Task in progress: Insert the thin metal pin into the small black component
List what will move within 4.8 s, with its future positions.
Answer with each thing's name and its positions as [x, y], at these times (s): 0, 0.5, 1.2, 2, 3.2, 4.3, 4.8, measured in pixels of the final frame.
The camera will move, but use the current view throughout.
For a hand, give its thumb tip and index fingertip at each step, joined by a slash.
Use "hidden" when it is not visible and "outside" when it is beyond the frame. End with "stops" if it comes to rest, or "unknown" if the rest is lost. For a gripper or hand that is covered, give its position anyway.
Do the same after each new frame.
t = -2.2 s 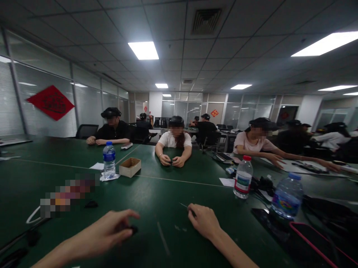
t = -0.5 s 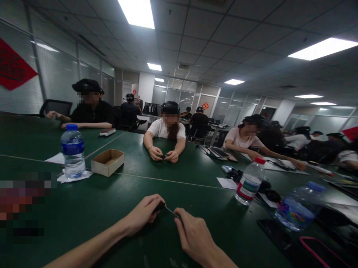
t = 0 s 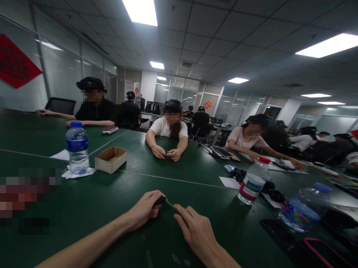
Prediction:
thin metal pin tool: [171, 205] [168, 207] [168, 208] [168, 208] [167, 208] [163, 209] [163, 209]
left hand: [162, 191]/[165, 200] [158, 187]/[163, 199] [163, 193]/[162, 202] [162, 194]/[163, 203] [168, 200]/[164, 205] [28, 200]/[12, 187] [10, 205]/[8, 183]
right hand: [178, 215]/[174, 206] [177, 220]/[171, 206] [178, 219]/[172, 206] [178, 220]/[171, 208] [175, 221]/[168, 206] [173, 221]/[167, 208] [173, 222]/[168, 209]

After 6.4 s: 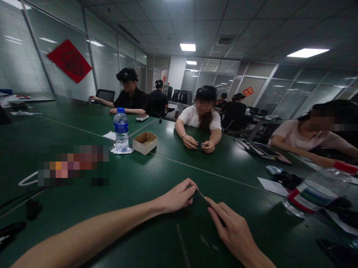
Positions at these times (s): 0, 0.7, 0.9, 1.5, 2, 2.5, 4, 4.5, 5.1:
thin metal pin tool: [202, 195] [202, 199] [201, 199] [201, 201] [200, 206] [202, 208] [201, 207] stops
small black component: hidden [191, 194] [191, 195] [194, 196] [191, 201] hidden [191, 202] stops
left hand: [197, 186]/[198, 190] [192, 185]/[193, 191] [193, 186]/[194, 192] [196, 190]/[195, 195] [196, 192]/[195, 199] [198, 198]/[196, 201] [197, 192]/[195, 200] stops
right hand: [213, 211]/[204, 197] [213, 214]/[206, 199] [212, 215]/[205, 200] [212, 218]/[205, 202] [213, 221]/[204, 205] [213, 222]/[205, 207] [212, 224]/[204, 210] [212, 219]/[205, 209] [211, 218]/[204, 208]

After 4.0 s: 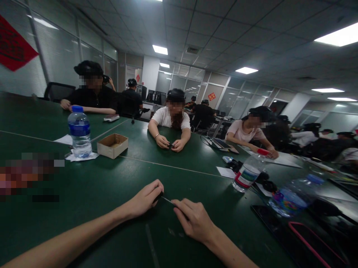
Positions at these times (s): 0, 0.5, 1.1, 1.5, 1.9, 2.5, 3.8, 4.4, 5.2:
thin metal pin tool: [167, 199] [169, 197] [168, 197] [167, 198] [166, 201] [168, 196] [163, 212] [168, 197] [166, 196]
small black component: [158, 197] [159, 196] [159, 194] [159, 195] [158, 195] [159, 194] [158, 207] [156, 194] [156, 194]
left hand: [163, 185]/[163, 194] [162, 184]/[163, 192] [163, 185]/[162, 193] [163, 186]/[161, 194] [163, 184]/[162, 192] [162, 183]/[162, 191] [168, 198]/[163, 204] [161, 182]/[161, 190] [160, 181]/[160, 188]
right hand: [177, 211]/[170, 201] [177, 207]/[171, 200] [176, 207]/[171, 200] [176, 208]/[170, 199] [175, 211]/[169, 203] [176, 207]/[170, 199] [174, 220]/[167, 211] [177, 206]/[172, 199] [174, 207]/[170, 198]

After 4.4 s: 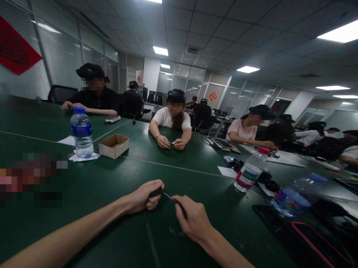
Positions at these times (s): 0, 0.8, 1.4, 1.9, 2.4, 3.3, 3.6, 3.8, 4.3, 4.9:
thin metal pin tool: [168, 196] [166, 195] [166, 208] [168, 199] [169, 198] [167, 202] [168, 200] [168, 199] [167, 196] [169, 202]
small black component: [156, 193] [157, 193] [157, 204] [158, 197] [160, 195] [157, 199] [158, 196] [158, 196] [156, 193] [161, 198]
left hand: [162, 182]/[162, 190] [161, 180]/[160, 188] [165, 194]/[161, 199] [162, 183]/[161, 193] [162, 183]/[162, 192] [164, 188]/[161, 195] [164, 185]/[162, 192] [164, 184]/[161, 192] [161, 182]/[160, 190] [164, 188]/[161, 196]
right hand: [177, 205]/[172, 198] [175, 206]/[170, 198] [176, 214]/[171, 213] [175, 207]/[172, 207] [176, 205]/[172, 204] [175, 210]/[171, 205] [176, 207]/[172, 207] [176, 207]/[173, 206] [176, 207]/[171, 199] [177, 210]/[175, 207]

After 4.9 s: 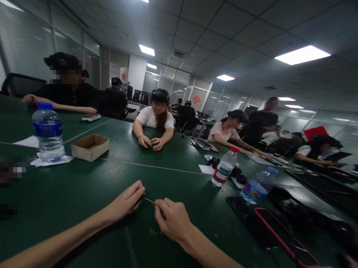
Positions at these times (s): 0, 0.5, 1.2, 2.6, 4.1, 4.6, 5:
thin metal pin tool: [150, 200] [150, 200] [149, 197] [155, 194] [150, 198] [148, 206] [147, 208]
small black component: [141, 197] [140, 198] [140, 196] [139, 185] [140, 198] [136, 205] [133, 207]
left hand: [144, 187]/[141, 195] [144, 186]/[142, 194] [143, 184]/[143, 193] [145, 187]/[147, 187] [145, 186]/[145, 196] [145, 194]/[142, 201] [146, 198]/[141, 204]
right hand: [157, 207]/[155, 205] [156, 206]/[156, 204] [156, 204]/[154, 202] [159, 200]/[156, 204] [156, 203]/[154, 206] [154, 210]/[154, 212] [154, 212]/[153, 214]

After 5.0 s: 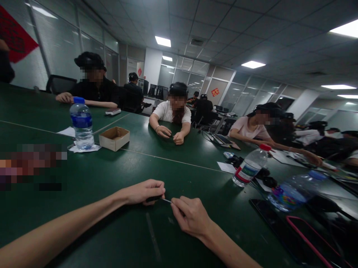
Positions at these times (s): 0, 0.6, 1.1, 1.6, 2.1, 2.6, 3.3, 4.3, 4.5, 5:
thin metal pin tool: [167, 200] [169, 193] stops
small black component: [155, 198] [159, 191] stops
left hand: [167, 191]/[162, 196] [166, 181]/[164, 188] stops
right hand: [174, 205]/[173, 207] [175, 200]/[173, 199] [176, 198]/[173, 199] [175, 199]/[173, 199] [176, 199]/[174, 200] stops

